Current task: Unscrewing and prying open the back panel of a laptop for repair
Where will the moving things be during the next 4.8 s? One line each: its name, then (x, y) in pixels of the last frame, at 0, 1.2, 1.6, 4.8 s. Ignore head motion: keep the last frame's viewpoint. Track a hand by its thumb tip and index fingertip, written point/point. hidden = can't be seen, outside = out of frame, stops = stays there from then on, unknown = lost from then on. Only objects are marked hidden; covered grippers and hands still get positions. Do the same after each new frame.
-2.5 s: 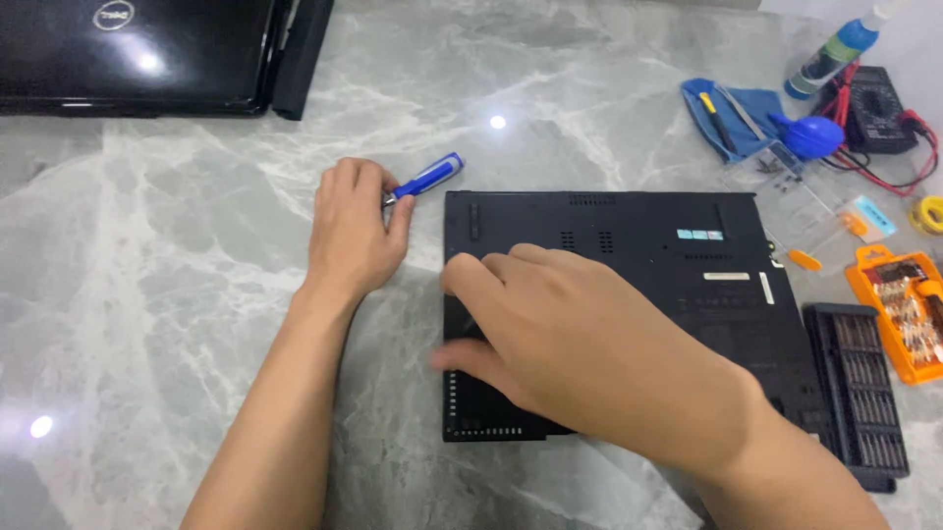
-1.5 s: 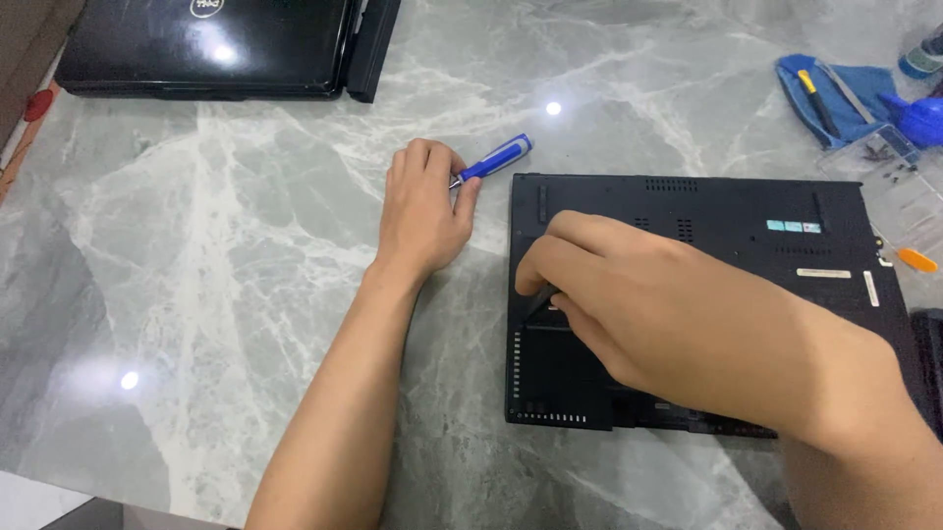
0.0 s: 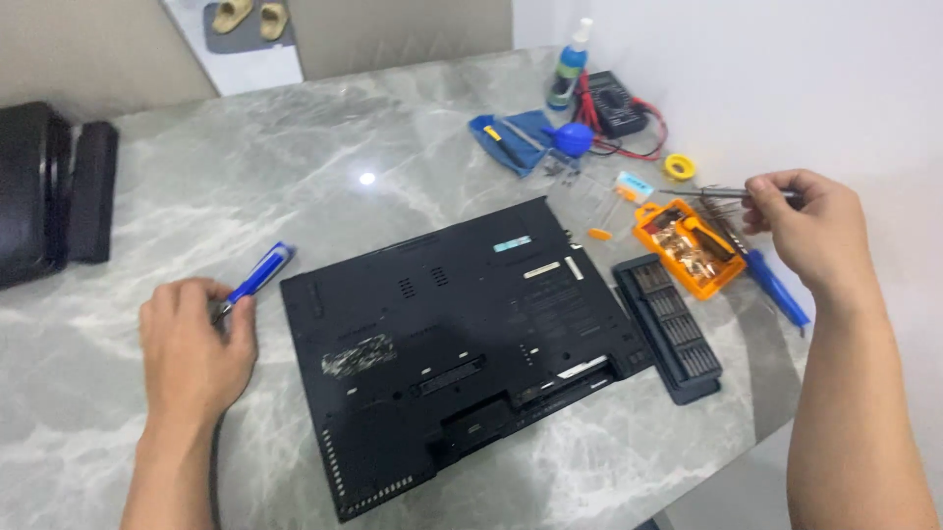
slim gray precision screwdriver: (732, 193) (787, 243) (759, 320) (784, 216)
right hand: (754, 182)/(749, 191) (809, 242)/(810, 243) (781, 306)/(784, 338) (842, 194)/(826, 208)

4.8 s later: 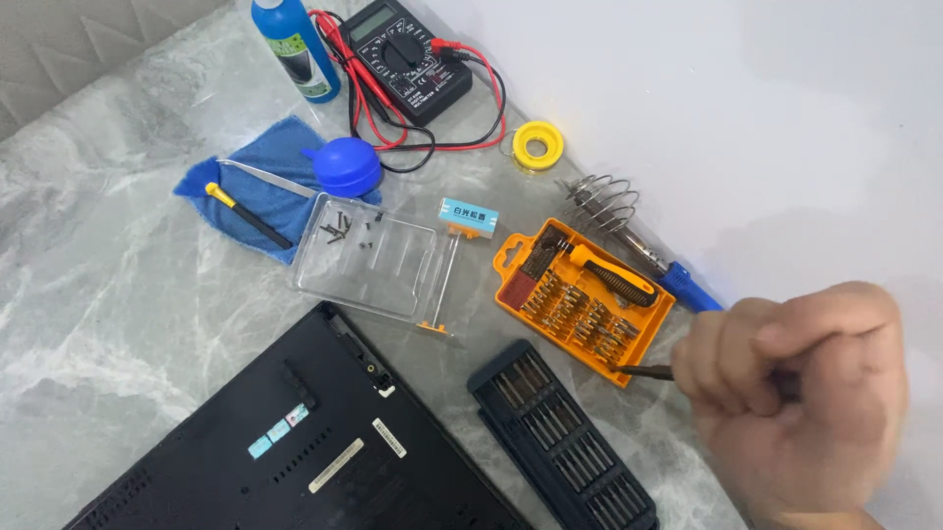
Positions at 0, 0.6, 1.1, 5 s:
slim gray precision screwdriver: (700, 377) (735, 363) (556, 389) (584, 266)
right hand: (819, 335)/(785, 347) (913, 277)/(855, 297) (704, 236)/(652, 273) (690, 92)/(645, 160)

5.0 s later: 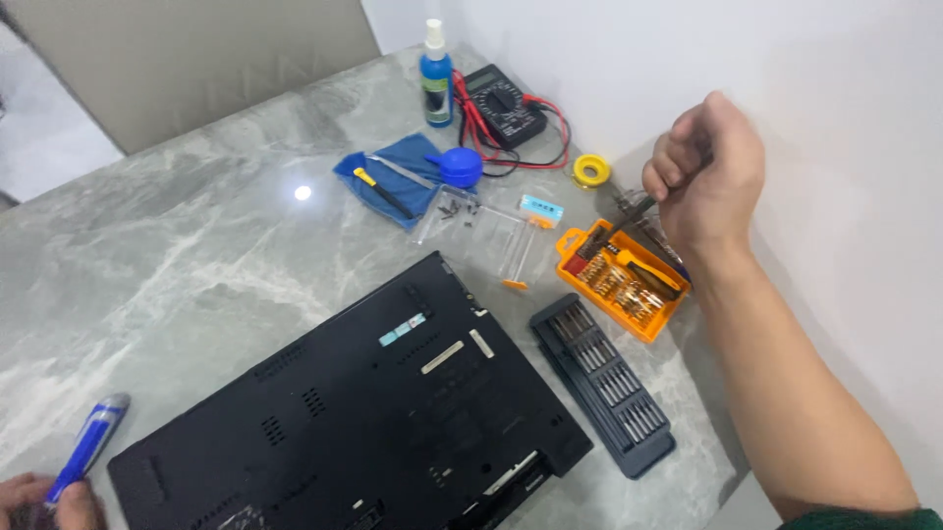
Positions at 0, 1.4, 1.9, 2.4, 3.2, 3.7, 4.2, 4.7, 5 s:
slim gray precision screwdriver: (645, 203) (497, 163) (510, 150) outside outside outside hidden hidden hidden
left hand: (82, 483)/(68, 489) (79, 491)/(52, 492) (74, 493)/(42, 494) (54, 521)/(26, 522) outside outside outside outside outside
right hand: (714, 101)/(687, 140) (547, 41)/(508, 94) (542, 66)/(528, 79) (370, 507)/(332, 467) outside outside outside outside outside

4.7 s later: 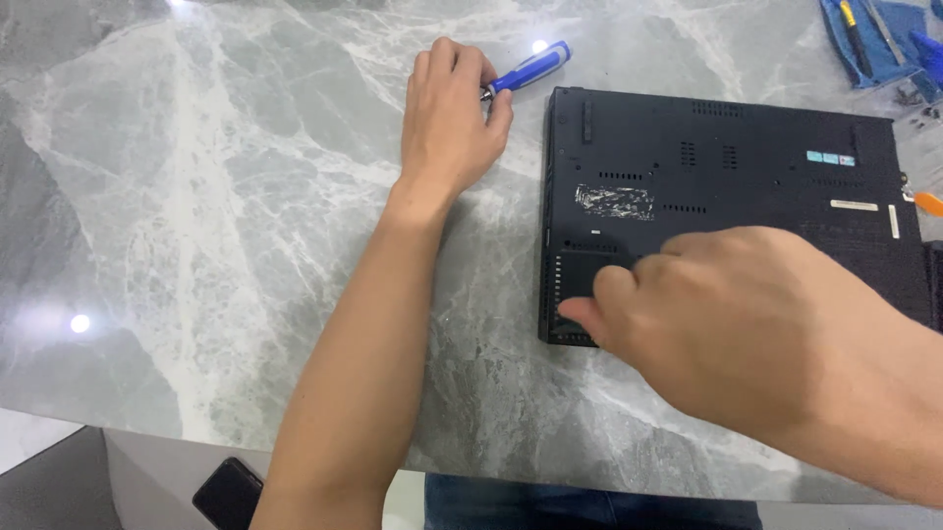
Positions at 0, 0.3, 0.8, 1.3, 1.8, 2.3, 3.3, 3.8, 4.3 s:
right hand: (579, 320)/(669, 332) (646, 307)/(640, 344) (625, 308)/(607, 321) (578, 401)/(574, 282) (543, 342)/(655, 316) (553, 344)/(629, 351) (565, 319)/(657, 340) (638, 339)/(604, 357) (627, 340)/(552, 334)

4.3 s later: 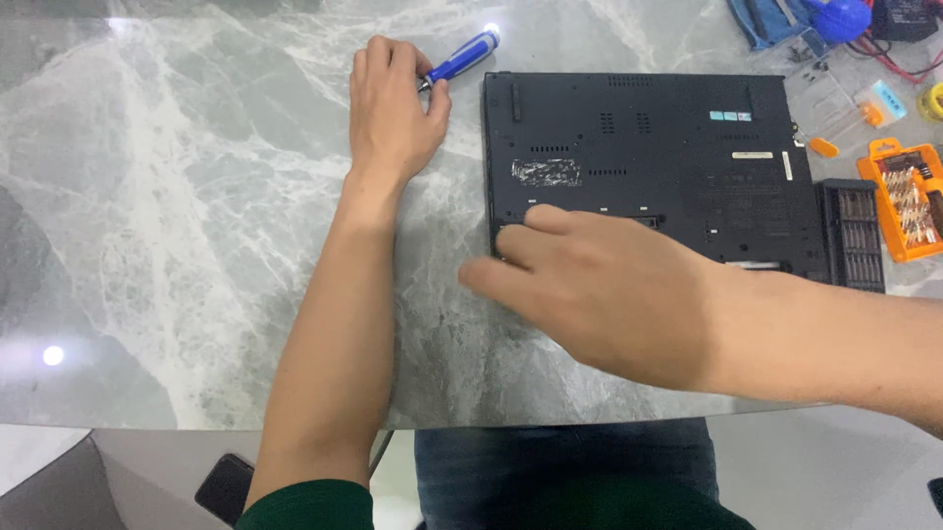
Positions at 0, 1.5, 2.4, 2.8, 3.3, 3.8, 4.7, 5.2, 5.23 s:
blue-handled screwdriver: (448, 69) (448, 69) (448, 69) (448, 69) (448, 69) (448, 69) (456, 127) (470, 248) (477, 249)
slim gray precision screwdriver: hidden hidden hidden hidden hidden hidden (712, 231) (706, 185) (705, 186)
left hand: (439, 83)/(423, 72) (441, 81)/(427, 74) (441, 82)/(427, 72) (441, 81)/(428, 72) (440, 81)/(426, 71) (441, 80)/(427, 71) (470, 161)/(449, 163) (497, 263)/(478, 254) (500, 264)/(480, 260)
right hand: (549, 280)/(488, 282) (518, 278)/(544, 269) (518, 279)/(546, 270) (548, 260)/(549, 279) (568, 257)/(523, 276) (555, 260)/(499, 265) (735, 197)/(729, 181) (727, 162)/(726, 160) (726, 161)/(726, 161)

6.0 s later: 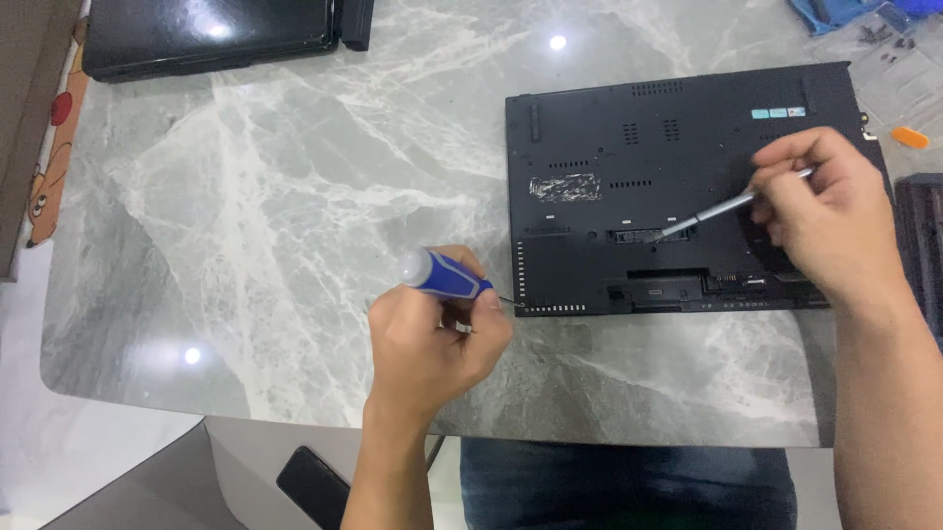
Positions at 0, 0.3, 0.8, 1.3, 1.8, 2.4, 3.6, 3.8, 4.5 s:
blue-handled screwdriver: (463, 284) (501, 270) (454, 246) (401, 279) (398, 276) (443, 313) (531, 288) (525, 292) (501, 308)
slim gray precision screwdriver: (729, 205) hidden hidden hidden outside (817, 233) (737, 255) (722, 244) (651, 190)
tiny black screw: (522, 306) (584, 291) hidden hidden hidden hidden hidden hidden hidden
left hand: (489, 291)/(461, 299) (537, 277)/(510, 283) (469, 248)/(457, 236) (371, 265)/(403, 270) (386, 264)/(390, 263) (448, 309)/(429, 297) (563, 309)/(546, 277) (555, 305)/(564, 277) (353, 304)/(370, 304)
right hand: (768, 178)/(762, 160) (646, 302)/(618, 259) (894, 162)/(873, 175) (933, 17)/outside outside (826, 157)/(796, 197) (665, 110)/(681, 98) (519, 278)/(596, 240) (523, 313)/(505, 272)

